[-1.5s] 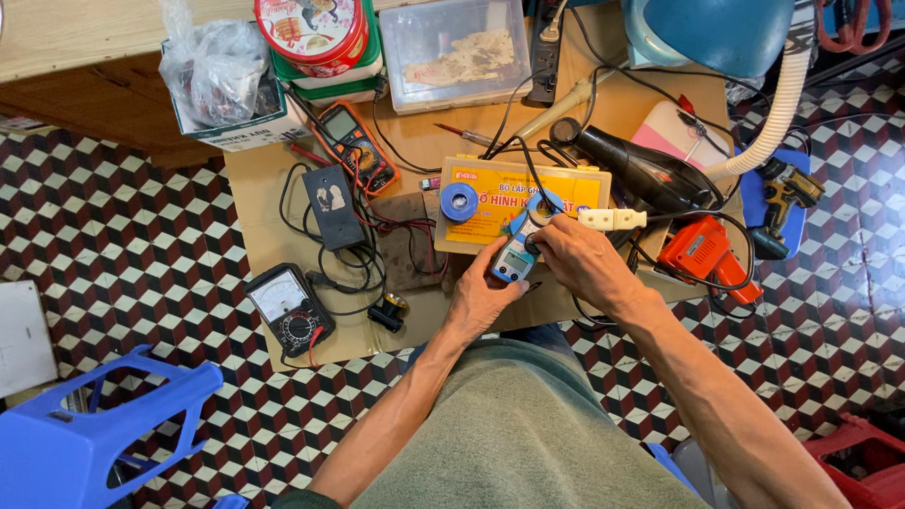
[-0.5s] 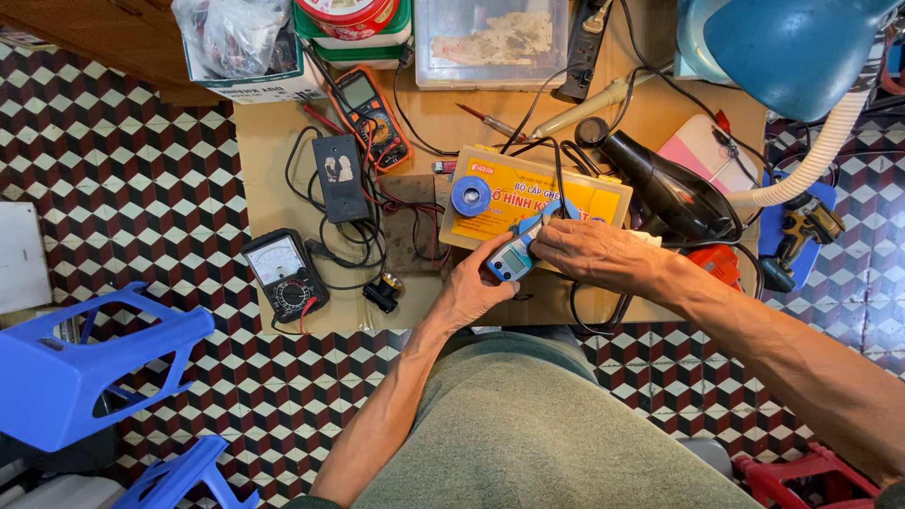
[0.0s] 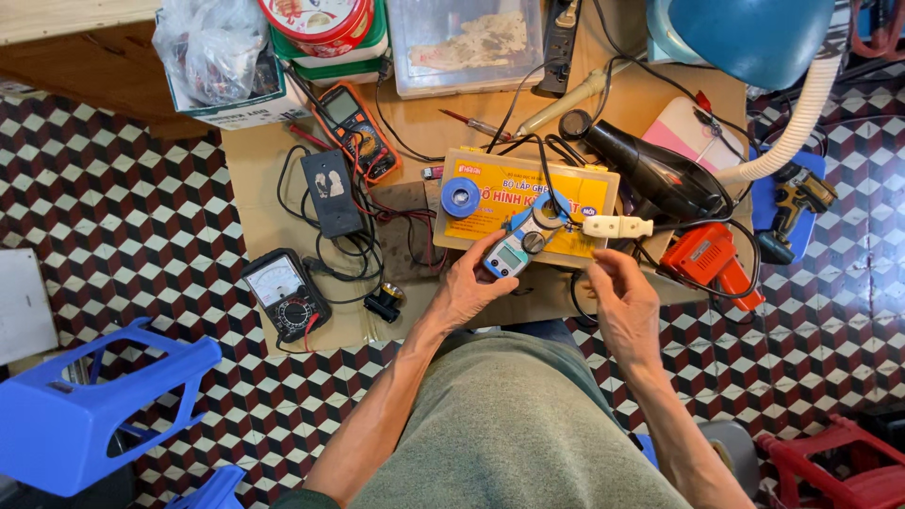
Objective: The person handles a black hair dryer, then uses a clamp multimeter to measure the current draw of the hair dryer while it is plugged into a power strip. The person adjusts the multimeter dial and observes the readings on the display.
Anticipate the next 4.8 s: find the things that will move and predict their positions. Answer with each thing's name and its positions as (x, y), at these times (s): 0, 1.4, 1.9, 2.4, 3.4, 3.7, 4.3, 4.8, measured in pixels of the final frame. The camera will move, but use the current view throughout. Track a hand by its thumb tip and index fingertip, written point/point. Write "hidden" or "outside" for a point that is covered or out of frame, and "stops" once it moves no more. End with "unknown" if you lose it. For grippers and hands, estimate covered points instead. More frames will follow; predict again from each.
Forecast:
blue clamp multimeter: (523, 239) (532, 254) stops
left hand: (515, 284)/(503, 234) (500, 249)/(520, 264) (501, 231)/(536, 265) (513, 239)/(544, 261) (520, 245)/(543, 259) (523, 247)/(545, 252) (505, 235)/(535, 256) (508, 236)/(532, 261)
right hand: (591, 265)/(591, 254) (558, 267)/(551, 255) (547, 272)/(558, 248) (544, 273)/(556, 247) (542, 278)/(559, 249) (543, 277)/(558, 248) (567, 275)/(572, 254) (540, 272)/(537, 258)

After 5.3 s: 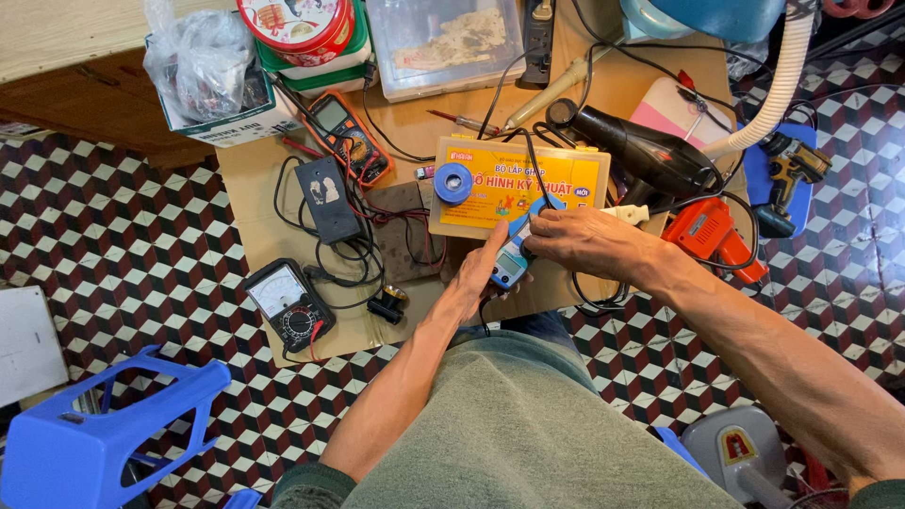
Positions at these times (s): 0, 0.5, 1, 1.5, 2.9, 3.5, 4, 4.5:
right hand: (554, 255)/(530, 245) (557, 256)/(528, 245) (552, 258)/(532, 244) (560, 256)/(561, 247) (535, 261)/(537, 250) (541, 259)/(531, 248) (530, 253)/(545, 251) (531, 248)/(544, 249)

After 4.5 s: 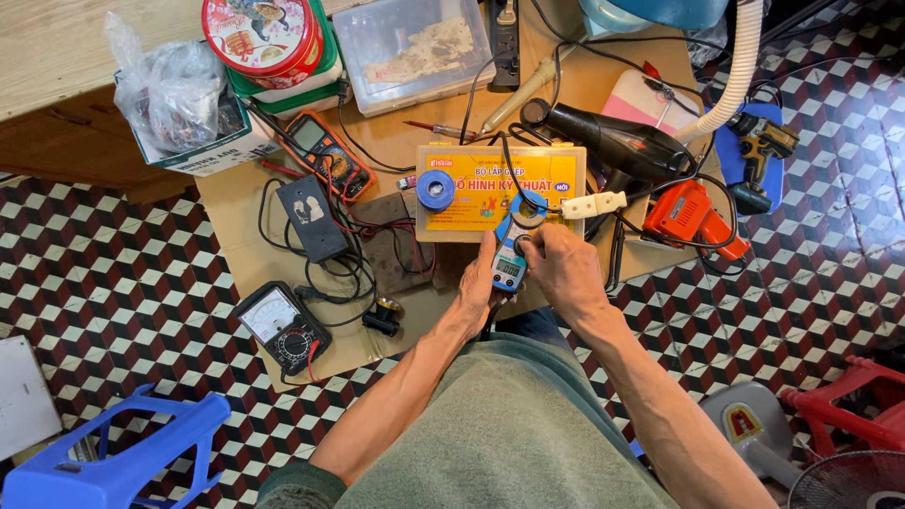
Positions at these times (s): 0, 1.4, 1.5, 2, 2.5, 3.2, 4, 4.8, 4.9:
right hand: (524, 247)/(537, 246) (574, 258)/(573, 263) (569, 258)/(568, 262) (561, 254)/(564, 253) (527, 248)/(538, 244) (527, 233)/(538, 242) (558, 273)/(557, 275) (549, 268)/(546, 265) (548, 267)/(545, 264)

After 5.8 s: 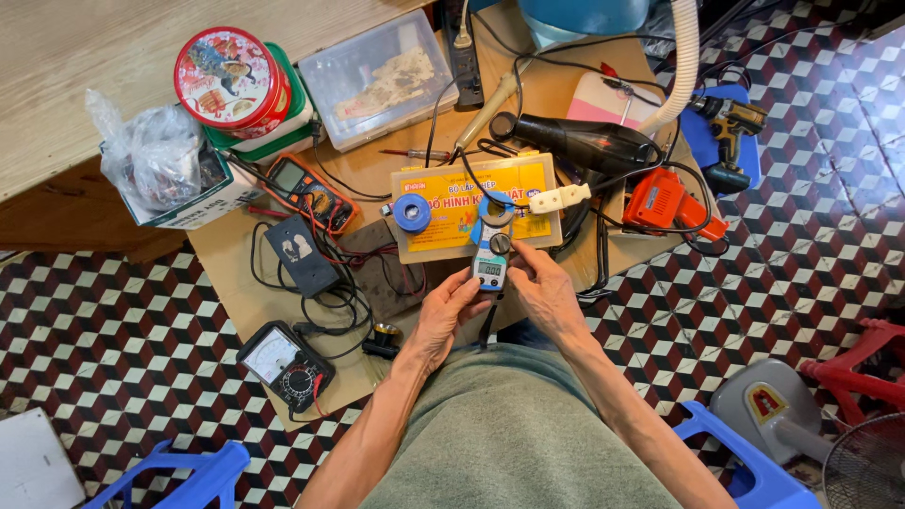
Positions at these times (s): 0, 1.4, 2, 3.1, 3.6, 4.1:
blue clamp multimeter: (492, 243) (484, 235) (490, 226) (487, 219) stops
black hair dryer: (591, 146) (583, 151) (625, 153) (609, 293) (746, 235) (795, 234)
left hand: (473, 280)/(482, 268) (495, 278)/(458, 234) (504, 266)/(468, 233) (503, 261)/(464, 231) stops
right hand: (512, 270)/(511, 242) (558, 207)/(569, 206) (597, 212)/(598, 215) (661, 321)/(656, 315) (713, 308)/(709, 307) (750, 300)/(721, 294)

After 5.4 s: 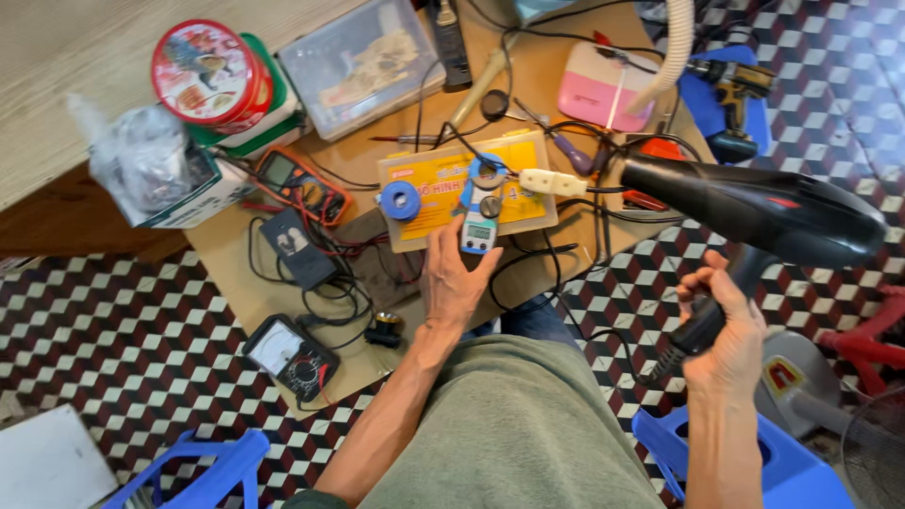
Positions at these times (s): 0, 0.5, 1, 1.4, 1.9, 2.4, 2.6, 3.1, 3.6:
black hair dryer: (764, 212) (806, 222) (812, 216) (831, 207) (836, 201) (827, 207) (818, 210) stops
right hand: (721, 274)/(713, 259) (768, 284)/(770, 270) (776, 288)/(780, 270) (797, 298)/(814, 288) (808, 284)/(807, 296) (794, 286)/(791, 298) (783, 288)/(779, 298) (781, 285)/(775, 298) (783, 284)/(782, 292)

